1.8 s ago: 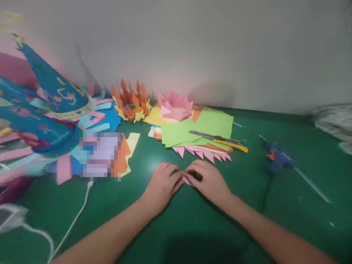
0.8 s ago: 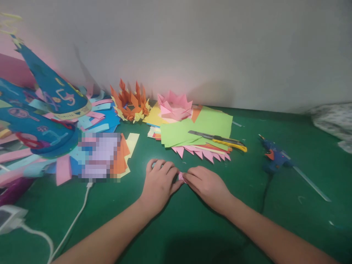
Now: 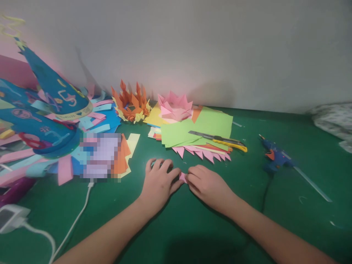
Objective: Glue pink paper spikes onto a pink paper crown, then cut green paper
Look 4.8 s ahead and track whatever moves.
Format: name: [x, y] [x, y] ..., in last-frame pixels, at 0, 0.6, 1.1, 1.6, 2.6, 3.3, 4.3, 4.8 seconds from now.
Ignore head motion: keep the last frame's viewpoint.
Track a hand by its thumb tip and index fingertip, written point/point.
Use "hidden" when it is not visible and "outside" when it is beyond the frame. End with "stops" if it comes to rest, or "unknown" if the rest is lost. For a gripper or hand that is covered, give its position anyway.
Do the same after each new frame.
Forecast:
folded pink paper spike: [183, 177] [185, 173] [185, 174] [184, 171] [185, 169] [185, 173] [182, 178] [182, 181]
left hand: [182, 178]/[179, 175] [177, 175]/[181, 177] [177, 176]/[184, 177] [178, 179]/[187, 179] [178, 181]/[188, 180] [185, 182]/[184, 178] [184, 173]/[181, 174] [184, 175]/[182, 175]
right hand: [188, 179]/[190, 184] [193, 172]/[186, 171] [188, 176]/[185, 172] [188, 174]/[186, 176] [187, 172]/[187, 175] [188, 173]/[185, 174] [182, 176]/[183, 176] [182, 176]/[183, 179]

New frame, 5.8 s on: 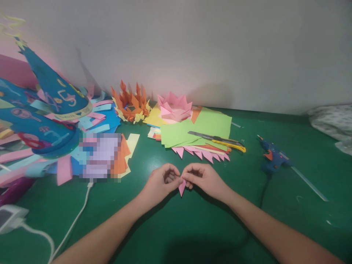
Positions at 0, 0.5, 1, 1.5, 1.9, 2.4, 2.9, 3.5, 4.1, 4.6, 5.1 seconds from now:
folded pink paper spike: [182, 186] [181, 185] [183, 187] [182, 184] [183, 179] [185, 175] stops
left hand: [184, 179]/[178, 177] [180, 174]/[179, 182] [181, 181]/[178, 188] [181, 174]/[178, 180] [183, 174]/[179, 176] [181, 174]/[176, 182] [178, 174]/[181, 180] [177, 174]/[178, 171] [180, 183]/[186, 177] [178, 183]/[185, 176] [177, 183]/[185, 175]

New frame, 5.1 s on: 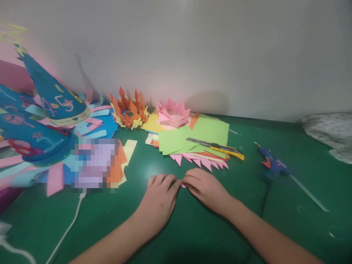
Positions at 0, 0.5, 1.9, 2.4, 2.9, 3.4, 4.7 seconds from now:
left hand: [175, 191]/[184, 183] [174, 191]/[183, 187] [174, 195]/[182, 188] [175, 196]/[184, 193] [173, 194]/[182, 188] [174, 194]/[179, 193] [180, 185]/[182, 186]
right hand: [185, 182]/[182, 184] [185, 185]/[185, 188] [185, 191]/[183, 188] [185, 186]/[188, 188] [185, 186]/[185, 189] [188, 191]/[185, 182] [188, 183]/[186, 186]

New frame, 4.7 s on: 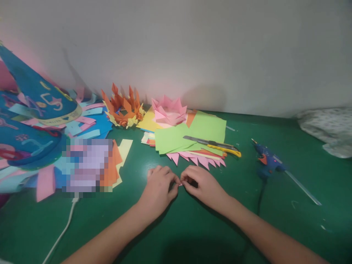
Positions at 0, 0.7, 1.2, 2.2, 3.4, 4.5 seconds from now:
folded pink paper spike: [181, 184] [182, 182] [180, 183] [185, 180] [185, 178] [190, 201]
left hand: [178, 183]/[180, 185] [176, 182]/[177, 184] [179, 185]/[177, 189] [181, 187]/[180, 190] [186, 180]/[181, 188] [191, 197]/[190, 191]
right hand: [185, 181]/[184, 184] [186, 181]/[182, 183] [184, 185]/[180, 186] [182, 182]/[184, 184] [182, 181]/[186, 185] [197, 200]/[189, 202]

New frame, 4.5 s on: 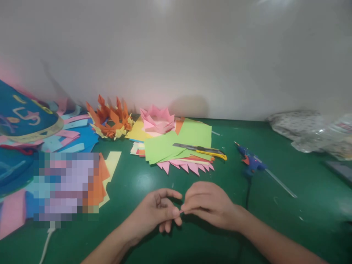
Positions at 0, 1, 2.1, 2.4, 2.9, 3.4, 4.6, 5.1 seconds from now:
folded pink paper spike: [182, 212] [211, 166] hidden hidden hidden [213, 167] stops
pink paper crown: [157, 121] [157, 121] [160, 119] [149, 153] [127, 156] [113, 152] [116, 158] [117, 158]
left hand: [182, 207]/[182, 201] [176, 192]/[175, 192] [155, 173]/[152, 165] [149, 177]/[155, 166] [125, 164]/[122, 162] [125, 166]/[121, 167] stops
right hand: [189, 209]/[181, 212] [219, 171]/[211, 166] [169, 131]/[164, 130] [179, 166]/[176, 165] [175, 176]/[171, 162] [155, 162]/[159, 160] [153, 160]/[155, 161] [156, 160]/[151, 158]

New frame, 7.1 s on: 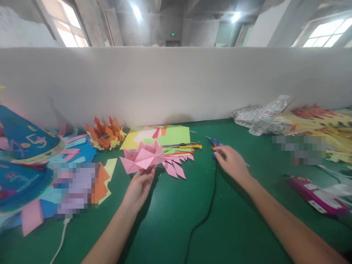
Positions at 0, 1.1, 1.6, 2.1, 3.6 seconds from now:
blue hot glue gun: [218, 148] [218, 143] [214, 143] [199, 152] [187, 171]
folded pink paper spike: [170, 169] [170, 169] [172, 172] hidden [151, 166]
left hand: [151, 174]/[149, 165] [145, 169]/[152, 170] [169, 171]/[171, 166] unknown
right hand: [216, 153]/[214, 151] [219, 152]/[218, 151] [210, 158]/[206, 153] [202, 157]/[199, 171] [190, 180]/[185, 182]

